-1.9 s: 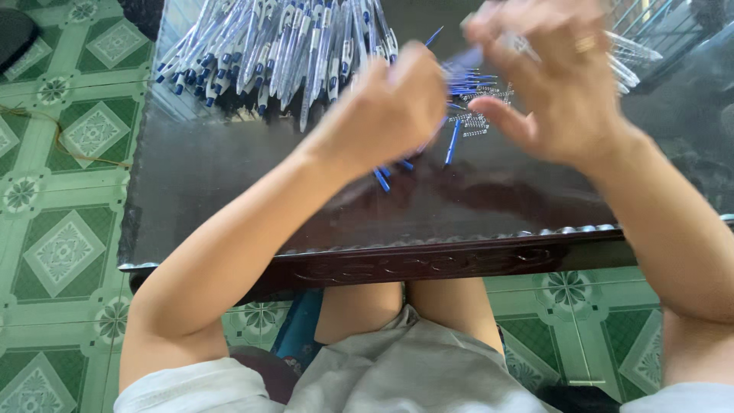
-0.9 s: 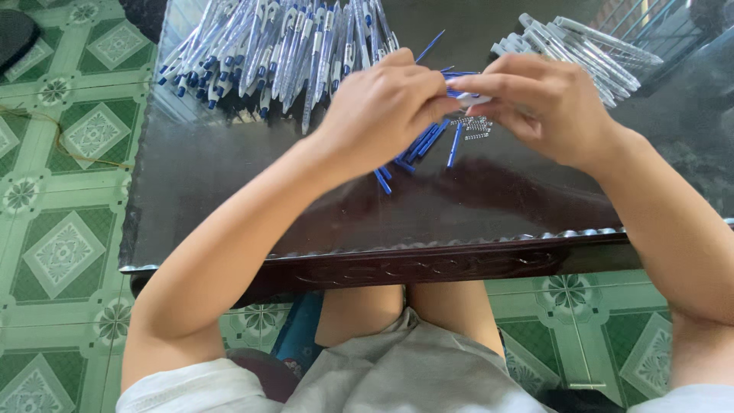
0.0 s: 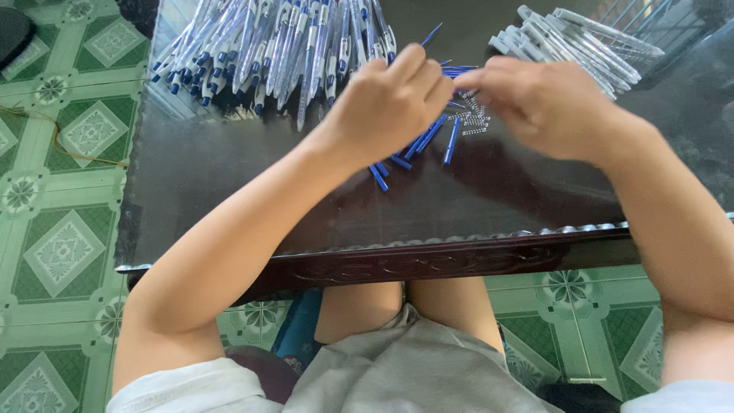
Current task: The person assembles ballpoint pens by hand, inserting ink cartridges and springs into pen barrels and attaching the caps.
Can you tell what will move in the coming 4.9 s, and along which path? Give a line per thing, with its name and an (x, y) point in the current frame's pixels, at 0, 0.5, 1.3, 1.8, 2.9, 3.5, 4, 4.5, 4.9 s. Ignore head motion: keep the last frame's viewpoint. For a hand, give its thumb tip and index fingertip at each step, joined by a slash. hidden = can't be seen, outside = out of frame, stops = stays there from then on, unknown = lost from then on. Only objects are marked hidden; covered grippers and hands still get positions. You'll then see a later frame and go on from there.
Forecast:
clear ballpoint pen with white clip: (516, 87) (545, 85) hidden hidden hidden hidden hidden hidden hidden
clear ballpoint pen with white clip: hidden hidden hidden (371, 31) (475, 78) hidden hidden outside (450, 73)
left hand: (421, 73)/(423, 87) (401, 62)/(371, 48) (382, 58)/(339, 50) (371, 60)/(350, 44) (477, 69)/(451, 62) (600, 244)/(631, 182) (593, 216)/(596, 218) (497, 97)/(465, 95) (429, 70)/(421, 64)
right hand: (491, 96)/(459, 83) (532, 93)/(504, 76) (519, 32)/(533, 5) (507, 46)/(513, 22) (469, 96)/(468, 89) outside/(560, 32) (565, 4)/(560, 27) (500, 10)/(494, 30) (442, 75)/(434, 83)

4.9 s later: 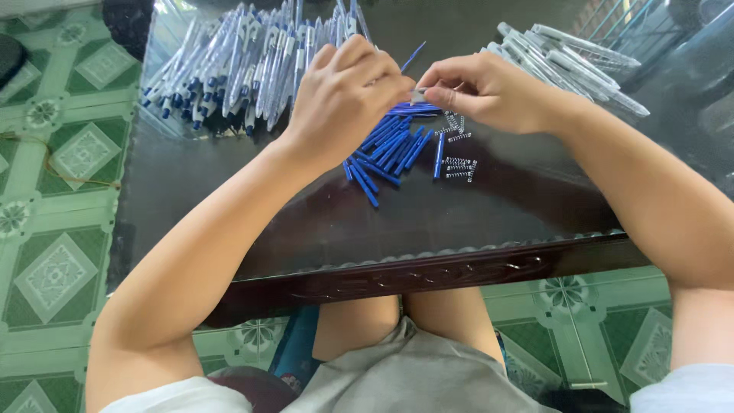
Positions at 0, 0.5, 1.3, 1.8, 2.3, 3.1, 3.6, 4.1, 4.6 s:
clear ballpoint pen with white clip: (434, 94) (436, 96) (431, 99) (483, 66) (474, 75) (522, 75) hidden hidden hidden
clear ballpoint pen with white clip: hidden hidden hidden hidden hidden hidden (362, 51) (426, 60) (444, 78)
left hand: (413, 92)/(405, 87) (415, 92)/(390, 97) (402, 96)/(390, 119) (359, 114)/(346, 124) (394, 92)/(396, 60) (331, 73)/(373, 55) (343, 78)/(354, 80) (413, 66)/(415, 77) (400, 60)/(395, 79)
right hand: (425, 96)/(418, 103) (428, 102)/(420, 98) (423, 104)/(404, 87) (467, 69)/(443, 68) (452, 77)/(428, 80) (509, 86)/(508, 78) (502, 35)/(513, 20) (448, 83)/(435, 26) (441, 77)/(423, 74)

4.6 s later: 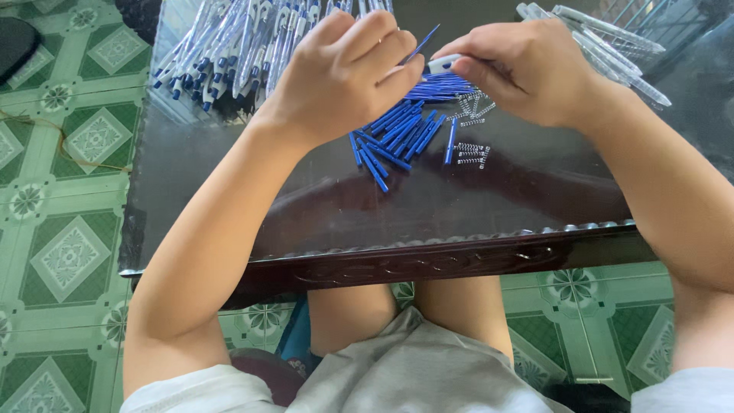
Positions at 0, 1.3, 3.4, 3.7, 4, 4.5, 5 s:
clear ballpoint pen with white clip: (461, 63) (491, 54) hidden hidden hidden hidden hidden
clear ballpoint pen with white clip: hidden hidden (371, 14) (456, 40) (459, 60) (463, 65) (516, 46)
left hand: (415, 44)/(409, 63) (419, 97)/(404, 43) (349, 41)/(354, 41) (438, 46)/(440, 38) (442, 56)/(401, 69) (423, 65)/(394, 80) (416, 132)/(377, 117)
right hand: (457, 62)/(439, 59) (480, 56)/(444, 52) unknown

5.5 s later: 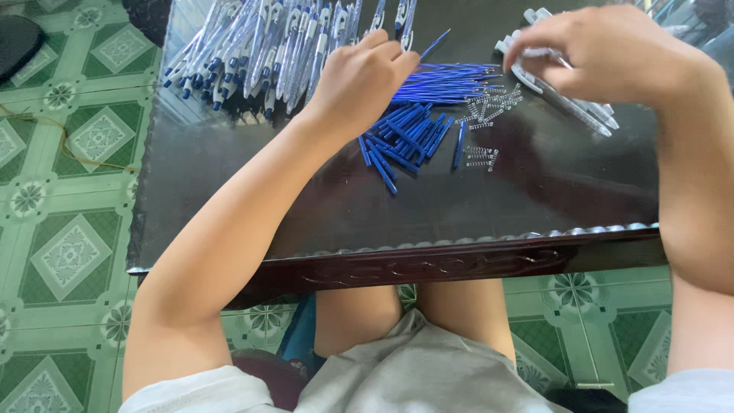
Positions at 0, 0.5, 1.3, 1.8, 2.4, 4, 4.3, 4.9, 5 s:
clear ballpoint pen with white clip: (545, 55) (564, 35) hidden hidden hidden hidden hidden hidden hidden
clear ballpoint pen with white clip: (378, 16) outside (470, 63) (454, 95) (552, 28) (561, 21) hidden hidden hidden
clear ballpoint pen with white clip: (401, 15) (401, 15) (401, 15) (401, 15) (401, 15) outside outside (468, 77) (506, 73)
left hand: (386, 66)/(401, 69) (411, 41)/(385, 27) (452, 71)/(433, 91) (427, 102)/(398, 99) (399, 93)/(377, 123) (402, 27)/(387, 4) outside (430, 100)/(398, 119) (414, 98)/(375, 124)
right hand: (538, 67)/(508, 70) (552, 45)/(543, 38) (451, 80)/(422, 49) (437, 101)/(422, 85) (499, 33)/(479, 37) (537, 36)/(535, 16) unknown

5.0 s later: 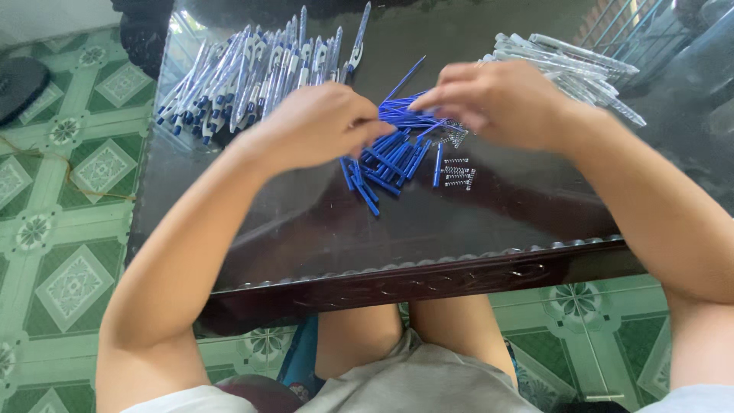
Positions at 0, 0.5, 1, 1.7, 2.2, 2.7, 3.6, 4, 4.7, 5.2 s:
clear ballpoint pen with white clip: (464, 108) (465, 106) (525, 104) (522, 45) hidden hidden hidden hidden hidden hidden
clear ballpoint pen with white clip: (359, 41) (359, 41) (359, 41) (373, 19) hidden (413, 121) (484, 93) (519, 114) hidden hidden
clear ballpoint pen with white clip: hidden hidden hidden hidden hidden hidden hidden hidden (335, 79) (298, 55)
left hand: (392, 128)/(357, 153) (415, 124)/(388, 109) (399, 105)/(369, 82) (350, 45)/(354, 24) (405, 91)/(387, 111) (402, 117)/(379, 123) (379, 91)/(384, 103) (343, 74)/(336, 62) (330, 127)/(321, 122) (291, 87)/(291, 59)
right hand: (444, 111)/(415, 111) (443, 107)/(423, 106) (505, 120)/(488, 124) (499, 53)/(514, 41) (427, 102)/(402, 87) (422, 110)/(399, 101) (475, 92)/(453, 95) (515, 119)/(499, 118) (506, 57)/(515, 34) (471, 66)/(468, 46)

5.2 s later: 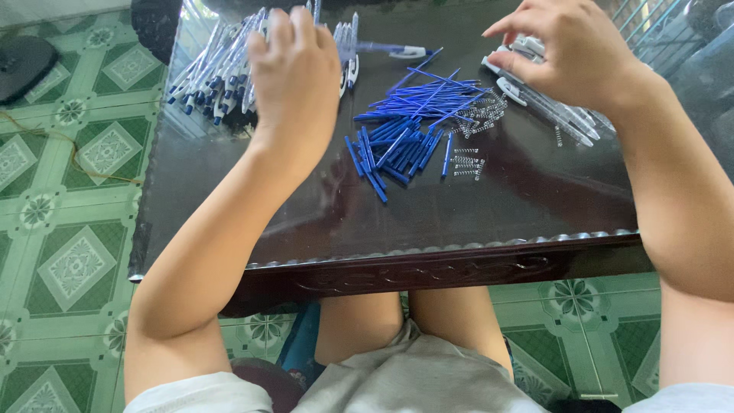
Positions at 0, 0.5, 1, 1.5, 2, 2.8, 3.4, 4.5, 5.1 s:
clear ballpoint pen with white clip: (315, 40) (444, 98) (440, 98) (444, 101) (447, 108) (478, 86) (540, 95) hidden hidden
clear ballpoint pen with white clip: (388, 49) (412, 20) (412, 20) (412, 20) (412, 20) (412, 20) (412, 20) (509, 34) (446, 84)
left hand: (306, 73)/(308, 44) (429, 86)/(431, 83) (427, 94)/(387, 113) (427, 116)/(389, 112) (431, 119)/(397, 133) (415, 86)/(413, 82) (415, 78)/(403, 60) (484, 33)/(486, 34) (422, 90)/(375, 103)
right hand: (491, 58)/(489, 38) (451, 94)/(429, 90) (439, 103)/(431, 93) (436, 112)/(424, 95) (439, 116)/(425, 101) (463, 86)/(443, 81) (526, 108)/(514, 102) (476, 70)/(458, 15) (443, 87)/(433, 86)

